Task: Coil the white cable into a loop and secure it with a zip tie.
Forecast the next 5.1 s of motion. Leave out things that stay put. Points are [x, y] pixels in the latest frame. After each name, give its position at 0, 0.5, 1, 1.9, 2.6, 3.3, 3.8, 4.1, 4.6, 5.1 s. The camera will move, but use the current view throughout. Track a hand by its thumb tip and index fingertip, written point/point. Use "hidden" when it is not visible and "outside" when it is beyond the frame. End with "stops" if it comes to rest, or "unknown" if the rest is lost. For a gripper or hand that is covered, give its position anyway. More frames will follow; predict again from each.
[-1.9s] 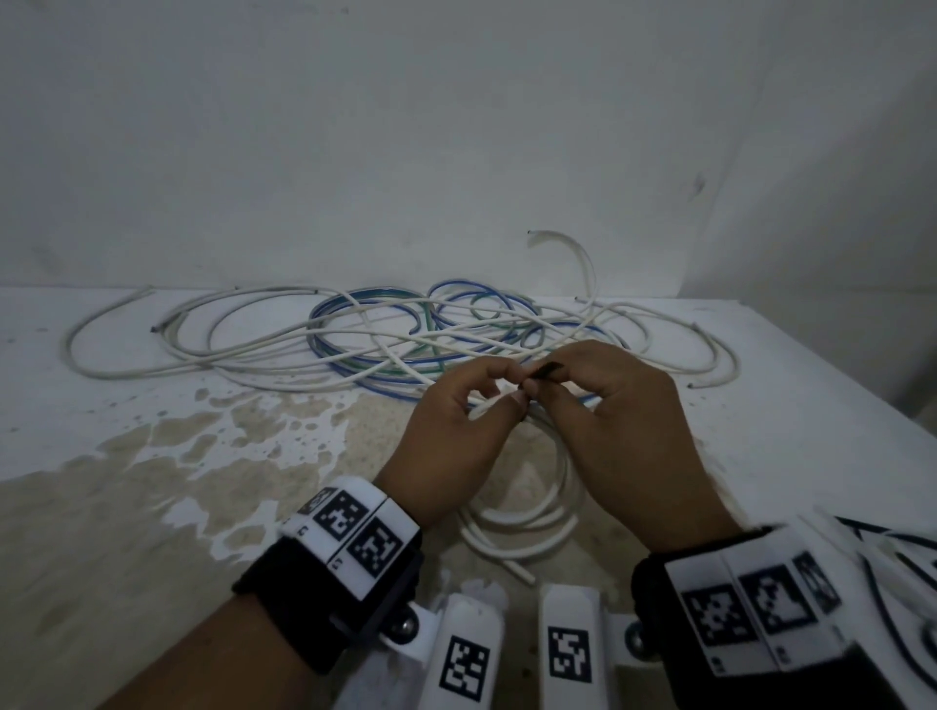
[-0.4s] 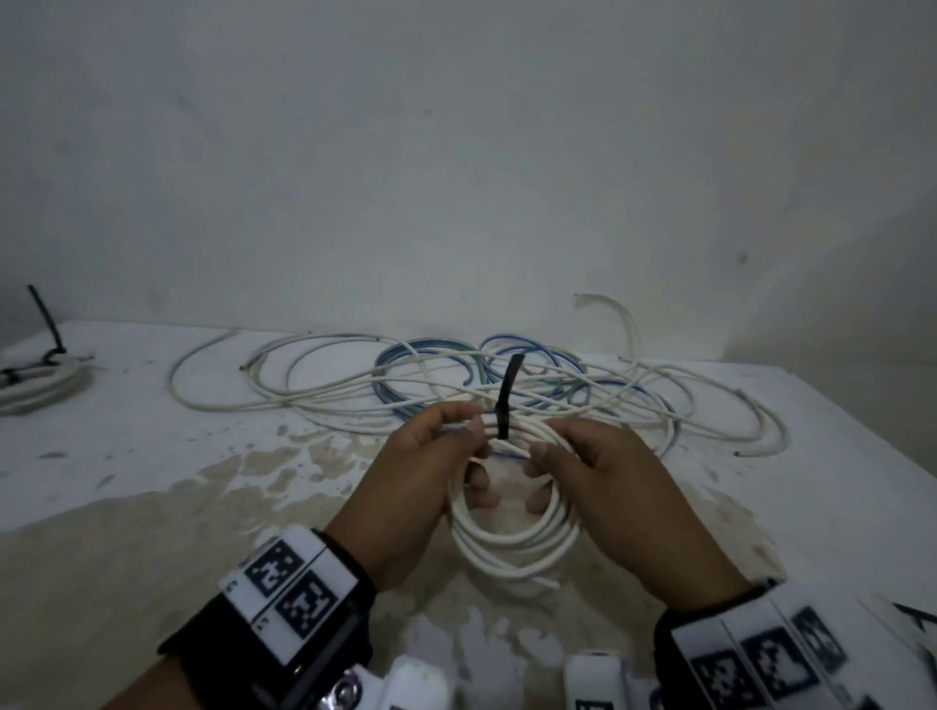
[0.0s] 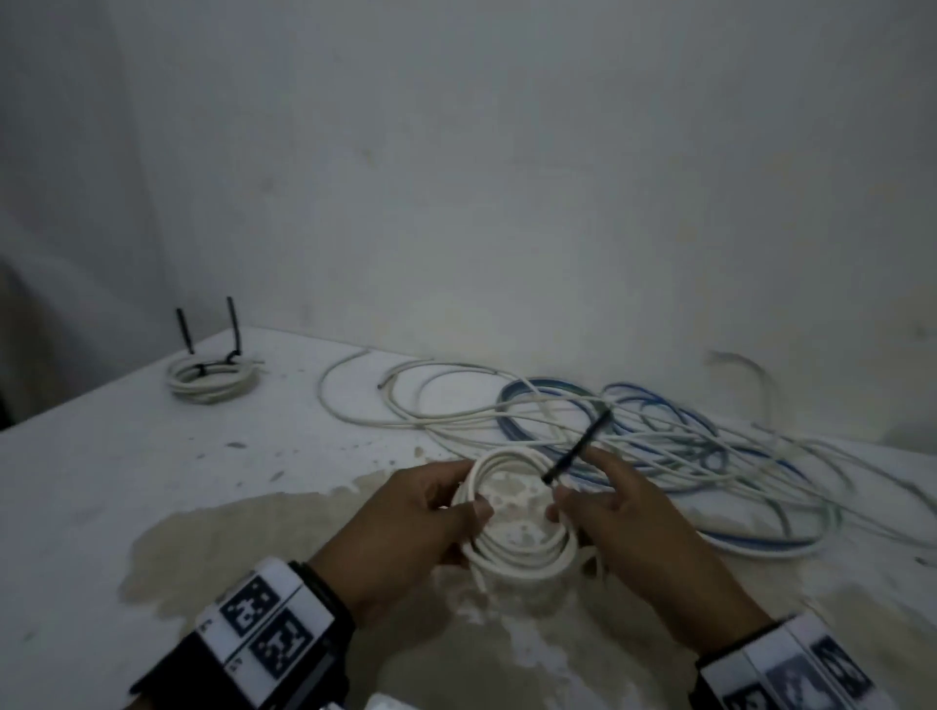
coiled white cable with black zip tie: [515, 512] [277, 467] [184, 367] [201, 365] [201, 367] [241, 363] stops
white cable: [644, 461] [644, 461] [644, 461] [644, 461] [644, 461] [644, 461] [644, 461] [644, 461] [612, 443] [604, 415]
left hand: [487, 501]/[511, 476] [270, 469]/[248, 443] [152, 368]/[149, 361] [171, 359]/[163, 366] [171, 364]/[162, 378] [315, 390]/[326, 390] [566, 472]/[572, 464] [556, 473]/[559, 461] [561, 470]/[564, 461] [570, 419]/[590, 440]
right hand: [549, 483]/[554, 459] [329, 451]/[329, 445] [317, 402]/[310, 409] [330, 422]/[317, 432] [330, 422]/[318, 432] [393, 417]/[385, 426] [672, 481]/[686, 517] [652, 475]/[644, 448] [660, 494]/[657, 479] [622, 431]/[620, 439]

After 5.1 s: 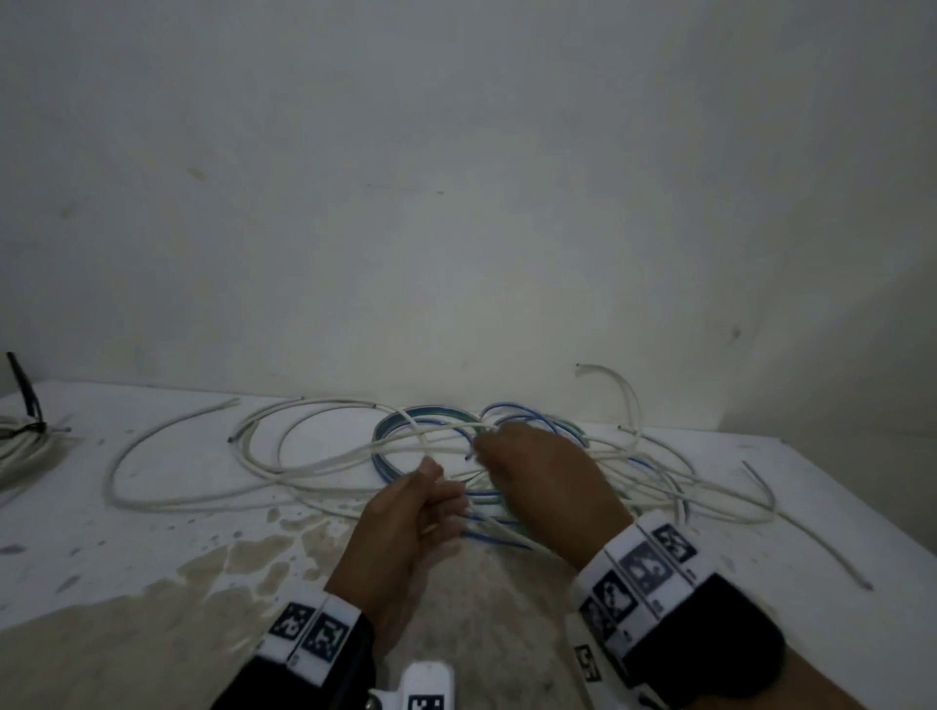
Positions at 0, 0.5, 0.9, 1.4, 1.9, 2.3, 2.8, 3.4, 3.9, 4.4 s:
white cable: [468, 454] [476, 437] [573, 397] [480, 327] [438, 344] [448, 428] [464, 455] [423, 385] [435, 415] [365, 384]
left hand: [437, 460]/[459, 481] [301, 396]/[304, 402] [391, 445]/[378, 533] [413, 343]/[431, 387] [361, 386]/[383, 376] [437, 409]/[468, 405] [481, 415]/[524, 416] [398, 339]/[407, 350] [395, 370]/[397, 385] [300, 342]/[316, 362]
right hand: [488, 469]/[487, 476] [662, 455]/[672, 476] [695, 343]/[677, 320] [578, 391]/[574, 397] [550, 482]/[530, 465] [521, 470]/[504, 482] [517, 481]/[492, 496] [436, 551]/[434, 595] [492, 643]/[462, 644] [592, 563]/[635, 593]

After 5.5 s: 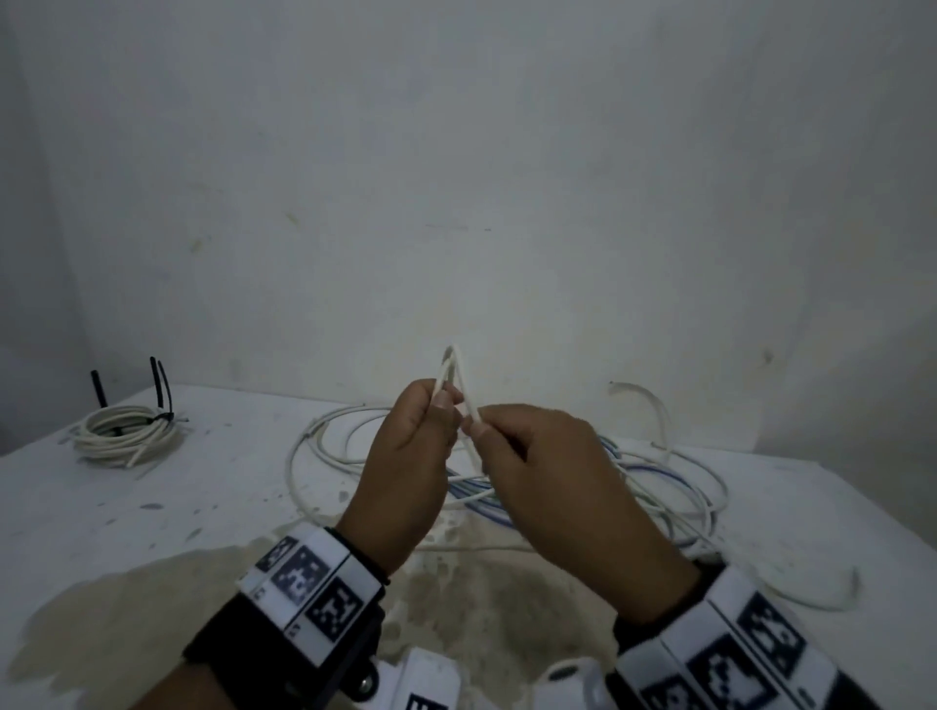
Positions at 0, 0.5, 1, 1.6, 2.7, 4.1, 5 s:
white cable: [455, 398] [452, 362] [425, 354] [419, 382] [456, 422] [472, 398] [370, 417]
left hand: [448, 383]/[467, 419] [471, 387]/[477, 412] [415, 375]/[433, 390] [427, 373]/[451, 412] [412, 345]/[434, 380] [429, 323]/[453, 359] [356, 331]/[371, 373]
right hand: [472, 419]/[491, 475] [585, 293]/[588, 313] [545, 349]/[550, 379] [437, 388]/[413, 422] [516, 407]/[482, 406] [419, 513]/[407, 555] [561, 427]/[593, 459]

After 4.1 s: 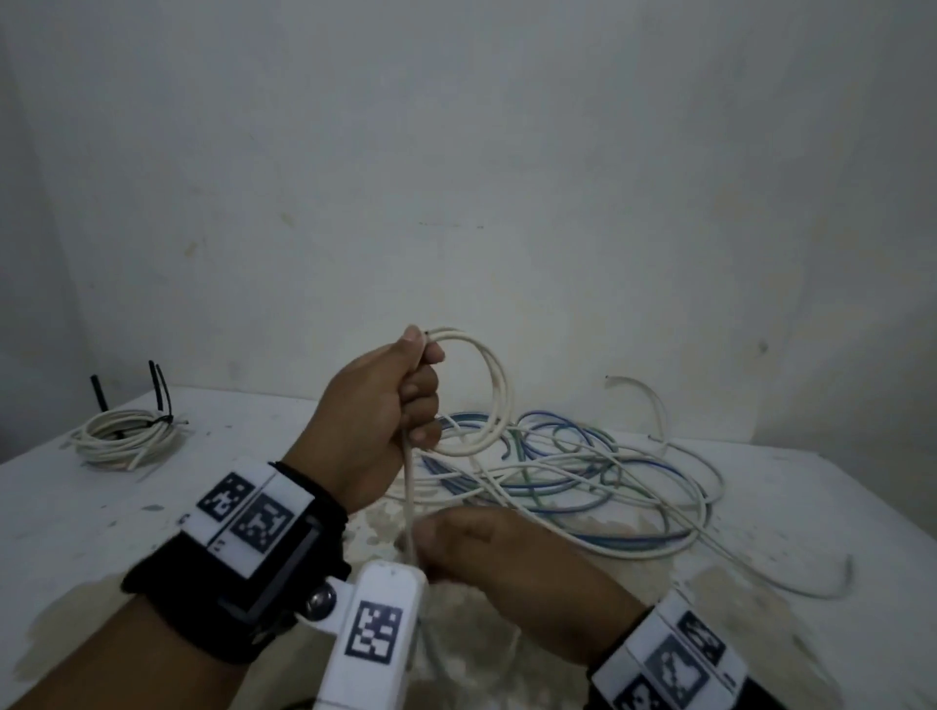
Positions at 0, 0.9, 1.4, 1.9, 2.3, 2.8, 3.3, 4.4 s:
white cable: [460, 395] [360, 416] [419, 398] [431, 394] [376, 399] [325, 414] [383, 433] [410, 418]
left hand: [415, 322]/[440, 358] [343, 331]/[359, 373] [408, 375]/[427, 412] [426, 383]/[448, 425] [338, 334]/[350, 380] [309, 324]/[317, 372] [377, 379]/[386, 421] [354, 344]/[387, 394]
right hand: [408, 510]/[399, 551] [549, 422]/[582, 453] [466, 373]/[453, 385] [457, 405]/[441, 411] [591, 306]/[564, 299] [538, 440]/[516, 453] [476, 370]/[490, 397] [424, 358]/[414, 367]

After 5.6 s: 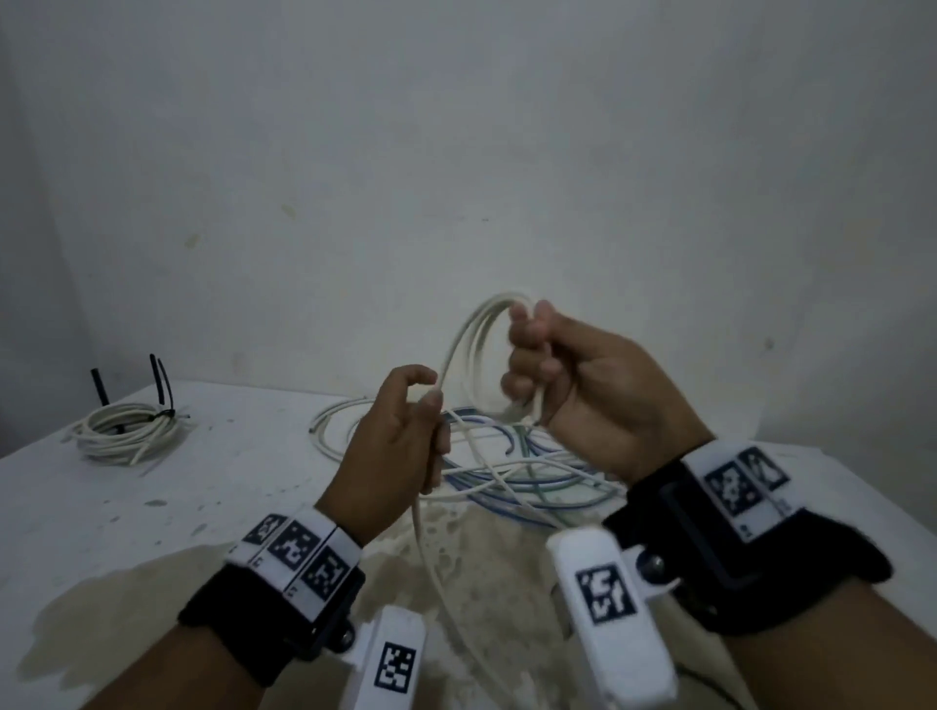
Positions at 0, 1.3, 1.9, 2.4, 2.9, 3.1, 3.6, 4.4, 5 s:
white cable: [495, 359] [519, 446] [546, 485] [519, 454] [513, 456] [507, 454] [504, 474] [518, 477] [509, 486]
left hand: [436, 387]/[448, 387] [436, 401]/[442, 422] [416, 388]/[401, 385] [489, 438]/[510, 451] [496, 457]/[490, 484] [496, 440]/[495, 455] [475, 403]/[484, 428] [492, 452]/[509, 426] [475, 438]/[496, 433]
right hand: [538, 300]/[519, 311] [581, 426]/[574, 437] [570, 450]/[565, 462] [550, 411]/[531, 423] [529, 429]/[513, 442] [523, 428]/[505, 444] [509, 436]/[482, 458] [531, 422]/[513, 433] [521, 406]/[514, 448]

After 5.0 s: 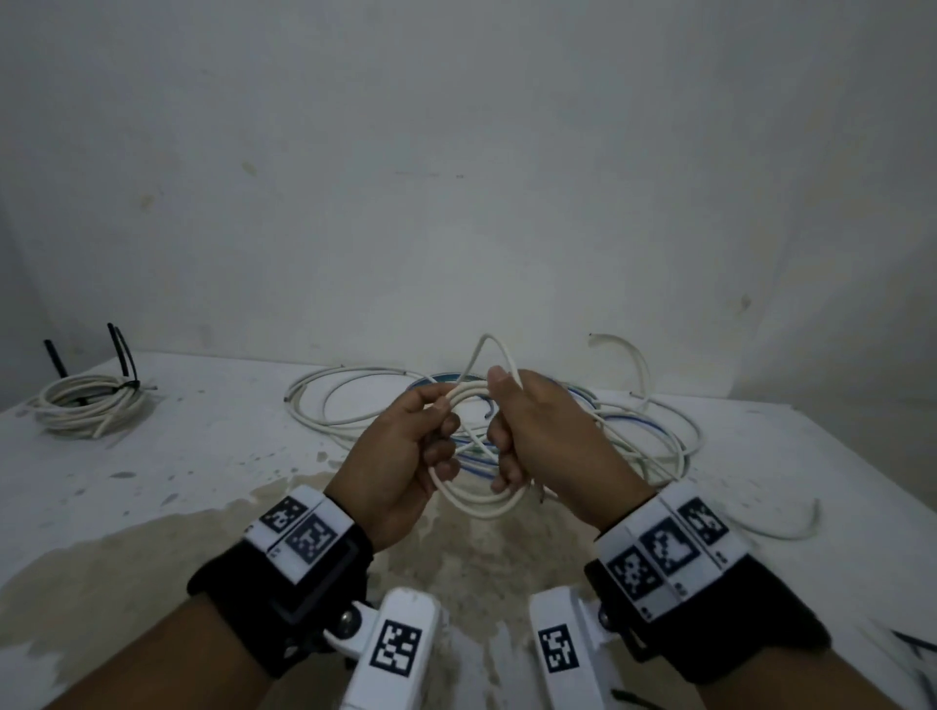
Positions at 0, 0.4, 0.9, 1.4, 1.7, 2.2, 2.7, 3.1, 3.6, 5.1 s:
white cable: [480, 444] [489, 440] [535, 388] [525, 351] [496, 370] [469, 378] [500, 422] [513, 437] [595, 508] [659, 572]
left hand: [447, 397]/[467, 391] [456, 391]/[468, 379] [455, 331]/[469, 386] [457, 295]/[502, 326] [428, 318]/[457, 344] [400, 341]/[428, 364] [439, 367]/[467, 394] [459, 386]/[488, 411] [593, 407]/[586, 460] [609, 501]/[635, 508]
right hand: [492, 363]/[485, 406] [497, 365]/[476, 413] [558, 317]/[554, 322] [559, 283]/[536, 289] [528, 353]/[518, 369] [583, 400]/[551, 402] [555, 394]/[523, 393] [562, 402]/[545, 437] [619, 438]/[589, 438] outside

